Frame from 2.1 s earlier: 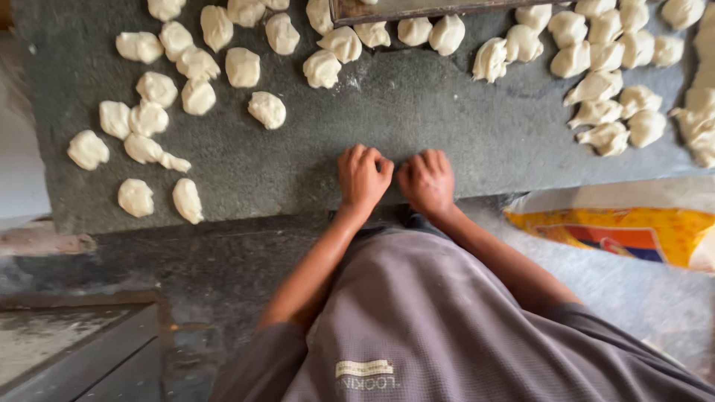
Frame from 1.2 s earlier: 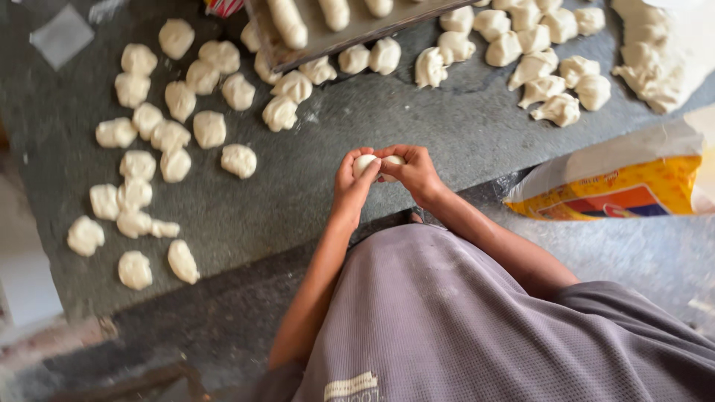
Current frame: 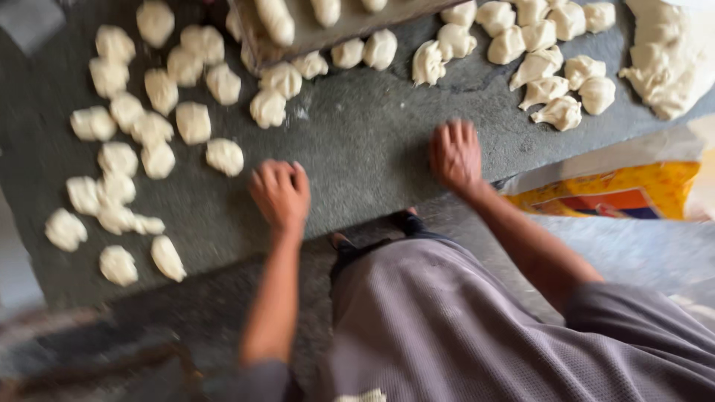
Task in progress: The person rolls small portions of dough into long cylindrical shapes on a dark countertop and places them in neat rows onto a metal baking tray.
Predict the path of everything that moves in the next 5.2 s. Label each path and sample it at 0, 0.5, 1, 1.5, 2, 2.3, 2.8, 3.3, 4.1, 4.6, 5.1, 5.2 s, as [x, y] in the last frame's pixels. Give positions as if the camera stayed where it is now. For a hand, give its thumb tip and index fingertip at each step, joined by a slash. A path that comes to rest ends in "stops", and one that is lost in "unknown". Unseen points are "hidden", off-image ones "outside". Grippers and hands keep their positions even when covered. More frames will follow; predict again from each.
white dough piece: hidden [262, 182] [309, 215] [294, 193] [280, 171] [290, 187] [296, 196] [296, 156] [294, 172] [286, 168] [300, 225] [292, 212]
white dough piece: hidden hidden hidden hidden hidden [395, 174] [403, 165] [377, 135] [381, 140] [380, 137] [412, 178] [408, 172]
left hand: [292, 170]/[287, 176] [279, 176]/[275, 180] [309, 193]/[305, 196] [341, 188]/[326, 179] [314, 119]/[285, 99] [331, 168]/[305, 141] [323, 190]/[306, 163] [312, 95]/[300, 76] [314, 127]/[298, 102] [297, 119]/[275, 97] [325, 231]/[316, 205] [320, 210]/[313, 183]
right hand: [439, 138]/[446, 132] [413, 145]/[417, 145] [394, 169]/[398, 170] [377, 181]/[385, 157] [346, 133]/[358, 91] [357, 184]/[372, 137] [359, 181]/[364, 138] [307, 93]/[318, 65] [321, 113]/[321, 82] [321, 127]/[311, 97] [391, 205]/[380, 178] [384, 195]/[370, 171]

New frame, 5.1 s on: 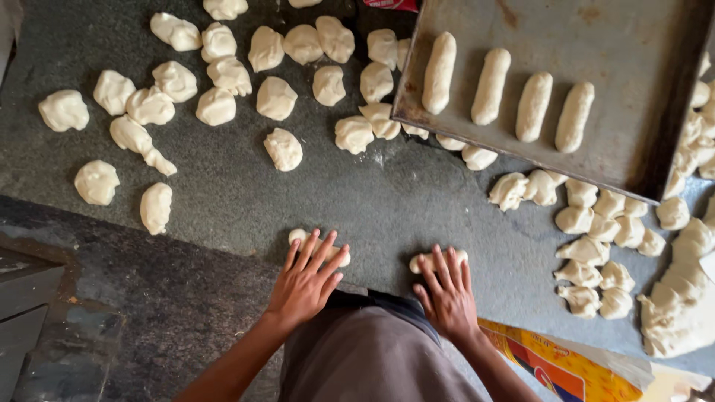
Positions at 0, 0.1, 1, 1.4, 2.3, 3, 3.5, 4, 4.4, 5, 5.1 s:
white dough piece: [320, 248] [322, 233] [350, 165] [403, 193] [598, 177] outside outside outside outside hidden hidden
white dough piece: [438, 260] [438, 252] [424, 167] outside [653, 99] stops
white dough piece: [353, 134] [353, 134] [353, 134] [353, 134] [353, 134] [353, 134] [353, 134] [361, 100] [272, 212] hidden hidden
white dough piece: [381, 119] [381, 119] [381, 119] [381, 119] [381, 119] [381, 119] [381, 119] [381, 119] [383, 92] [458, 263] hidden
left hand: [342, 271]/[348, 240] [351, 250]/[359, 220] [336, 174]/[345, 135] [400, 211]/[417, 171] [631, 171]/[677, 118] outside unknown
right hand: [416, 283]/[421, 252] [415, 270]/[416, 241] [450, 198]/[455, 164] outside [563, 212]/[574, 189] outside [538, 150]/[540, 151] [410, 110]/[416, 92] [376, 96]/[381, 76] [469, 234]/[468, 233] [446, 222]/[455, 225]

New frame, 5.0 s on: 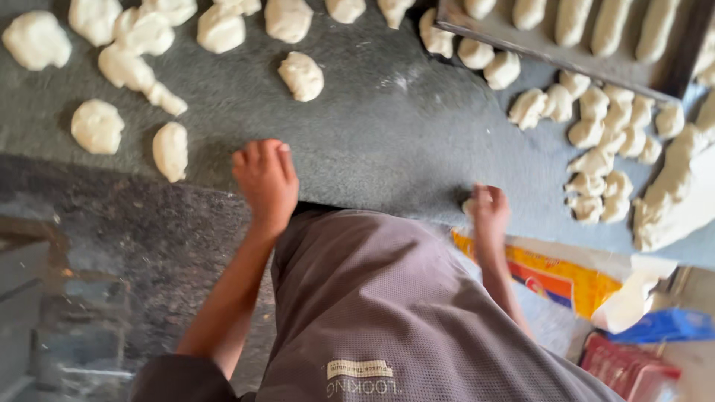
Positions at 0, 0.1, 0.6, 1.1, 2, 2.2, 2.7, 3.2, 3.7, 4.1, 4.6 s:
white dough piece: hidden hidden hidden hidden [393, 169] [381, 191] [362, 177] [345, 163] [345, 135] [344, 196] [355, 112]
white dough piece: [471, 208] hidden hidden hidden [429, 165] [424, 183] hidden hidden hidden [439, 210] [420, 131]
left hand: [285, 148]/[282, 146] [322, 131]/[316, 131] [355, 139]/[349, 143] [366, 128]/[360, 131] [410, 157]/[406, 153] [405, 175]/[387, 187] [336, 152]/[324, 156] [360, 158]/[357, 159] [394, 92]/[383, 69] [385, 212]/[364, 171] [391, 77]/[376, 51]
right hand: [477, 182]/[476, 182] [454, 171]/[462, 175] [462, 175]/[470, 173] [465, 165]/[472, 165] [412, 170]/[428, 150] [420, 186]/[429, 167] [441, 185]/[452, 179] [459, 175]/[464, 178] [417, 105]/[441, 84] [413, 212]/[440, 176] [387, 83]/[398, 62]

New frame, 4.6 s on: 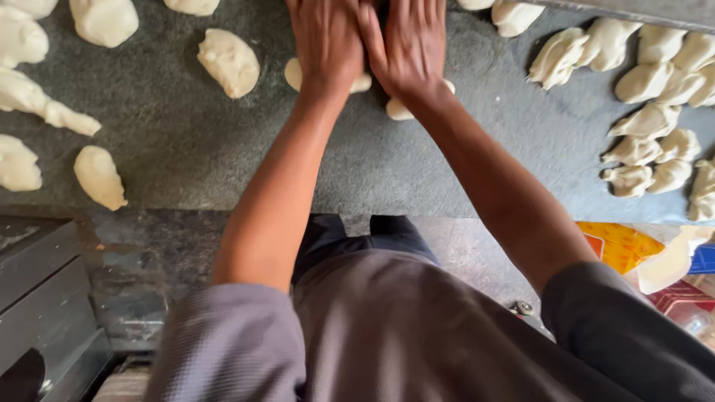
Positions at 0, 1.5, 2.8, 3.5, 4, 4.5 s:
white dough piece: [327, 78] [331, 114] [324, 104] [312, 138] [336, 59] [284, 136]
white dough piece: [420, 100] [424, 124] [439, 144] [429, 168] [418, 89] [460, 81]
left hand: [374, 26]/outside [378, 33]/outside [380, 94]/[370, 35] [346, 150]/[341, 102] [336, 61]/outside [298, 81]/outside
right hand: [371, 31]/outside [384, 51]/[411, 3] [401, 110]/[407, 63] [398, 177]/[402, 141] [427, 98]/[454, 57] [491, 87]/[508, 27]

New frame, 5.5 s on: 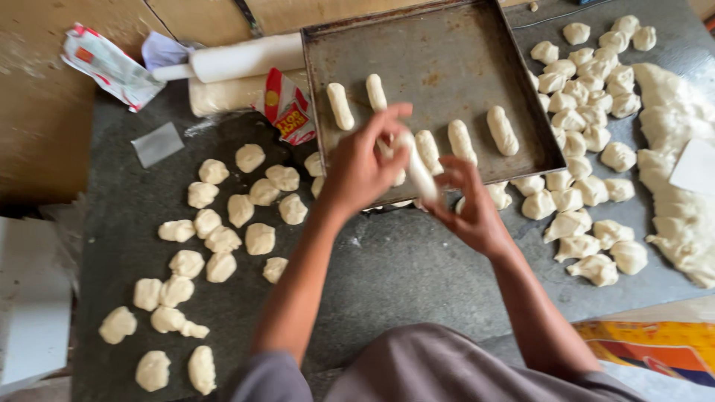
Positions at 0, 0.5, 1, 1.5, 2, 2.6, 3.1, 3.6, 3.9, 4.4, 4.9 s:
white dough piece: [416, 165] [397, 101] [410, 98] stops
white dough piece: [367, 219] [367, 219] [367, 219] [367, 213] [350, 314] hidden hidden [324, 316] [341, 330] [368, 350] [362, 345]
white dough piece: hidden hidden [412, 201] [410, 228] [427, 236] hidden hidden hidden hidden [436, 360] [421, 345]
left hand: [405, 153]/[405, 116] [390, 51]/[376, 26] [338, 204]/[327, 193] [368, 220]/[362, 209] [353, 318]/[343, 308] [293, 349]/[287, 358] [318, 331]/[314, 335] [328, 320]/[324, 324] [361, 344]/[351, 342] [385, 365]/[367, 346] [406, 349]/[388, 327]
right hand: [422, 200]/[441, 155] [403, 146]/[427, 122] [409, 208]/[424, 179] [434, 262]/[435, 253] [412, 242]/[421, 223] [443, 315]/[446, 308] [423, 307]/[426, 302] [414, 309]/[419, 313] [419, 349]/[424, 340] [442, 340]/[443, 329] [429, 353]/[427, 331]

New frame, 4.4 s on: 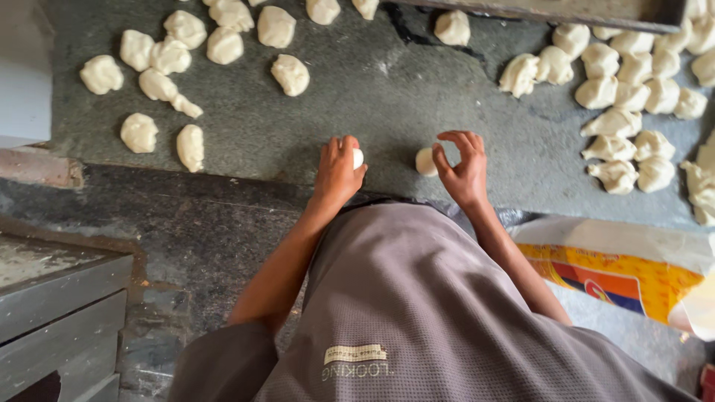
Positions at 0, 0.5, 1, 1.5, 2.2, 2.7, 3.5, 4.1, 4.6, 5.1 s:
white dough piece: [355, 159] [351, 154] [347, 149] [347, 149] [347, 149] [347, 149] [307, 132] [306, 140] [331, 141] [355, 147]
white dough piece: [427, 162] [417, 144] [471, 140] [487, 131] [437, 139] [423, 123] [334, 141] [334, 138] hidden hidden
left hand: [370, 168]/[358, 145] [401, 141]/[390, 112] [468, 133]/[458, 132] [479, 114]/[481, 114] [440, 130]/[436, 121] [415, 105]/[423, 104] [300, 132]/[292, 122] [302, 130]/[292, 126] [343, 151]/[338, 142] [369, 127]/[362, 129]
right hand: [438, 149]/[443, 139] [420, 158]/[426, 138] [477, 151]/[475, 144] outside outside [476, 132]/[497, 74] [336, 146]/[326, 119] [336, 149]/[329, 122] [441, 146]/[458, 144] [448, 127]/[455, 123]

